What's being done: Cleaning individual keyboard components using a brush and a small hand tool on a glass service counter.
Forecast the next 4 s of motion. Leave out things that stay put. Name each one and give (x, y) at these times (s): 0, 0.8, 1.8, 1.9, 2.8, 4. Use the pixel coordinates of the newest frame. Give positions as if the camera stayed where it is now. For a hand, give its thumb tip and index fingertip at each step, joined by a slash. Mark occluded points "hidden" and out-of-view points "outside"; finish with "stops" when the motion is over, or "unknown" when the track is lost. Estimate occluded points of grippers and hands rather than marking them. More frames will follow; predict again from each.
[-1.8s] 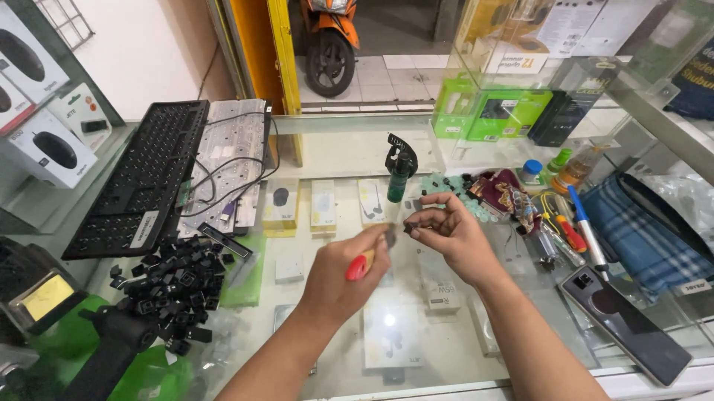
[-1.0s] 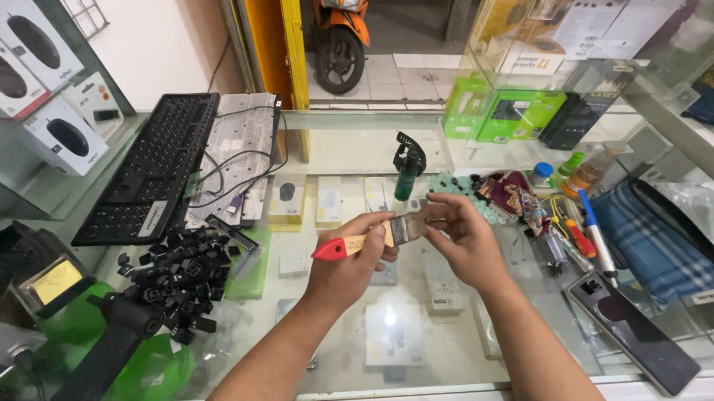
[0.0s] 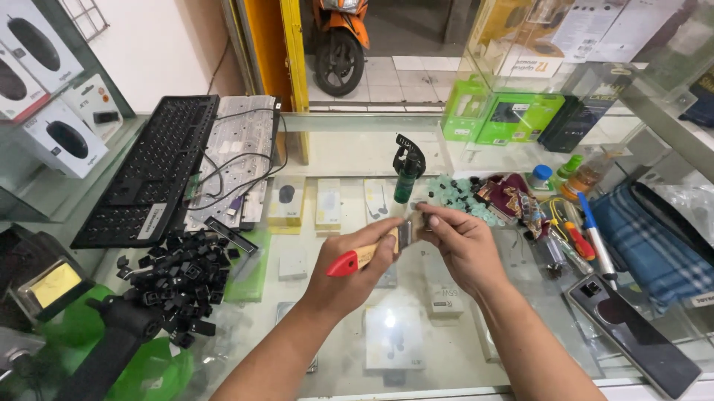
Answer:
wooden paintbrush with red handle tip: (376, 247) (369, 257) (367, 238) (366, 239) (348, 224) (351, 225)
left hand: (391, 242)/(402, 223) (389, 246)/(404, 229) (362, 237)/(370, 231) (358, 238)/(371, 228) (358, 221)/(360, 203) (359, 225)/(361, 206)
right hand: (430, 219)/(422, 206) (429, 220)/(421, 205) (187, 270)/(165, 267) (180, 265)/(150, 254) (517, 231)/(517, 222) (476, 193)/(480, 184)

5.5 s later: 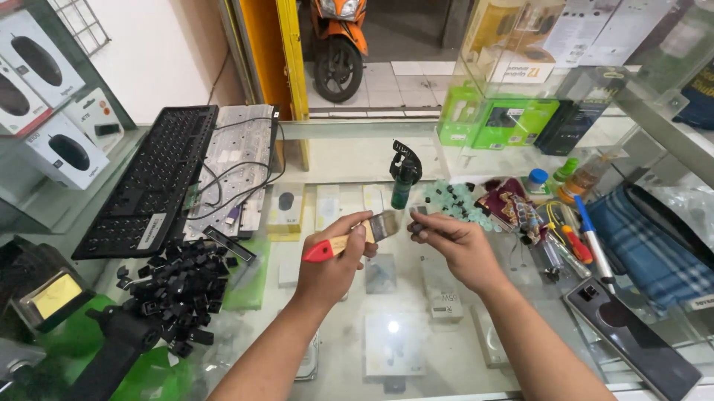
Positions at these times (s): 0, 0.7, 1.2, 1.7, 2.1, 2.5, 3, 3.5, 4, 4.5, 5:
wooden paintbrush with red handle tip: (350, 238) (372, 266) (377, 266) (380, 267) (384, 270) (385, 274) (385, 274) (386, 271) (387, 270) (372, 265) (378, 261)
left hand: (360, 230)/(373, 217) (388, 258)/(398, 246) (390, 260)/(397, 240) (395, 258)/(403, 230) (397, 263)/(406, 238) (399, 266)/(412, 248) (399, 265)/(407, 244) (399, 262)/(406, 236) (402, 266)/(408, 239) (387, 255)/(393, 230) (394, 257)/(403, 232)
right hand: (419, 234)/(413, 214) (422, 233)/(412, 223) (420, 233)/(412, 224) (421, 232)/(409, 227) (421, 232)/(410, 227) (420, 232)/(409, 215) (428, 226)/(414, 217) (424, 229)/(411, 220) (422, 234)/(410, 230) (427, 229)/(411, 217) (425, 238)/(409, 219)

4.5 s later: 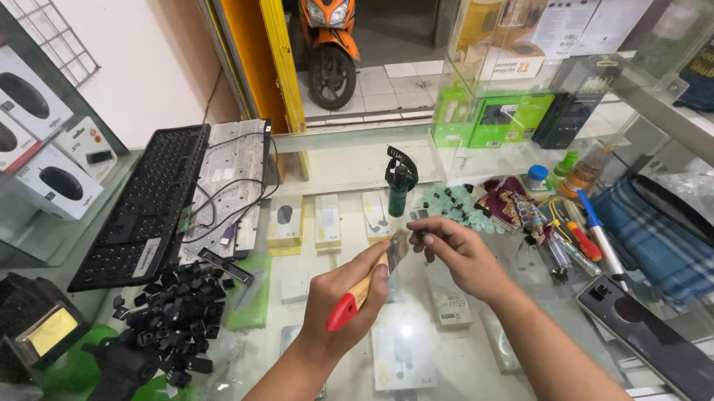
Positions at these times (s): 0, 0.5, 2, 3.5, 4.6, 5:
wooden paintbrush with red handle tip: (367, 282) (374, 277) (366, 266) (336, 241) (355, 264) (375, 284)
left hand: (382, 270)/(388, 243) (389, 272)/(399, 245) (366, 265)/(376, 251) (344, 239)/(341, 220) (365, 255)/(375, 238) (387, 276)/(397, 259)
right hand: (425, 237)/(409, 226) (424, 247)/(406, 228) (422, 247)/(409, 226) (404, 289)/(401, 290) (411, 246)/(401, 233) (420, 242)/(409, 231)

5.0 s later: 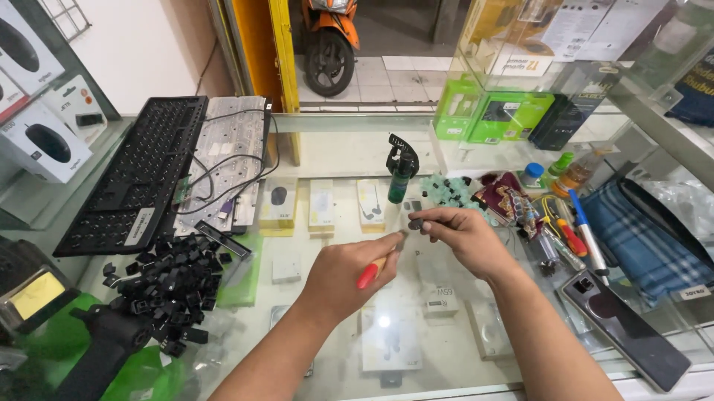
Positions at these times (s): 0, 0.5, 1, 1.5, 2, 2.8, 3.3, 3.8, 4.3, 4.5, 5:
wooden paintbrush with red handle tip: (382, 261) (373, 259) (383, 265) (381, 262) (385, 267) (382, 260) (384, 268) (369, 257) (381, 265) (381, 263) (365, 253)
left hand: (394, 253)/(403, 238) (389, 248)/(394, 229) (395, 257)/(407, 243) (391, 253)/(399, 235) (400, 260)/(406, 235) (395, 252)/(399, 220) (397, 260)/(408, 242) (384, 245)/(389, 220) (392, 256)/(402, 238) (394, 257)/(404, 241) (378, 243)/(385, 221)
right hand: (423, 226)/(413, 214) (432, 219)/(421, 192) (417, 226)/(405, 216) (425, 219)/(415, 212) (426, 218)/(412, 216) (424, 222)/(417, 219) (424, 221)/(421, 218) (428, 222)/(413, 217) (418, 227)/(410, 216) (416, 227)/(407, 218) (422, 222)/(409, 208)

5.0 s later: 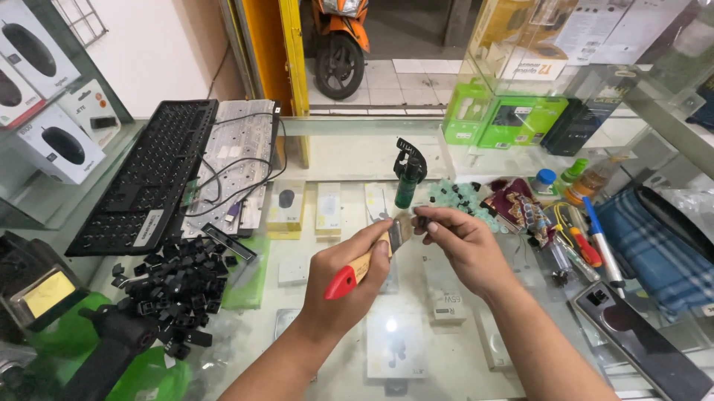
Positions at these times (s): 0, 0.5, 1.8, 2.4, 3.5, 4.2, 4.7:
wooden paintbrush with red handle tip: (369, 257) (381, 267) hidden (373, 238) (348, 234) (376, 258) (392, 271)
small black keycap: (421, 222) (421, 233) (328, 287) hidden hidden hidden hidden
left hand: (382, 247)/(390, 225) (396, 264)/(408, 241) (388, 251)/(379, 244) (374, 233)/(372, 203) (357, 229)/(358, 215) (390, 251)/(398, 229) (401, 255)/(412, 234)
right hand: (429, 227)/(416, 212) (428, 240)/(414, 216) (330, 292)/(319, 284) (209, 271)/(183, 255) (481, 183)/(488, 179) (425, 216)/(418, 208) (425, 223)/(418, 213)

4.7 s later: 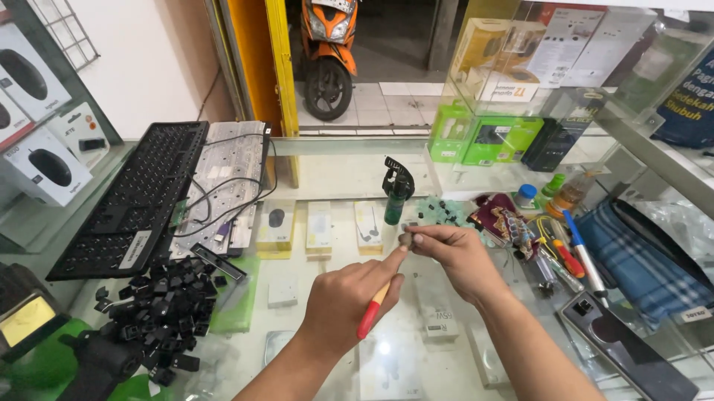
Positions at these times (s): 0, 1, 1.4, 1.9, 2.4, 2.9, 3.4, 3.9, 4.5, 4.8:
wooden paintbrush with red handle tip: (383, 288) (364, 270) (367, 270) (360, 266) (360, 267) (353, 262) (352, 271) stops
small black keycap: (411, 237) (411, 236) (416, 241) (409, 249) (404, 251) (411, 250) (421, 244) stops
left hand: (392, 272)/(402, 251) (378, 257)/(380, 230) (378, 262)/(387, 238) (370, 261)/(384, 250) (371, 257)/(382, 243) (365, 252)/(380, 235) (364, 260)/(380, 237) (375, 262)/(390, 245) (368, 258)/(382, 239) (369, 259)/(381, 241)
right hand: (414, 240)/(407, 231) (414, 240)/(411, 232) (416, 247)/(422, 201) (416, 257)/(431, 196) (414, 260)/(418, 202) (415, 259)/(415, 205) (421, 252)/(421, 232) (415, 250)/(417, 235) (420, 246)/(417, 231) (425, 242)/(424, 233)

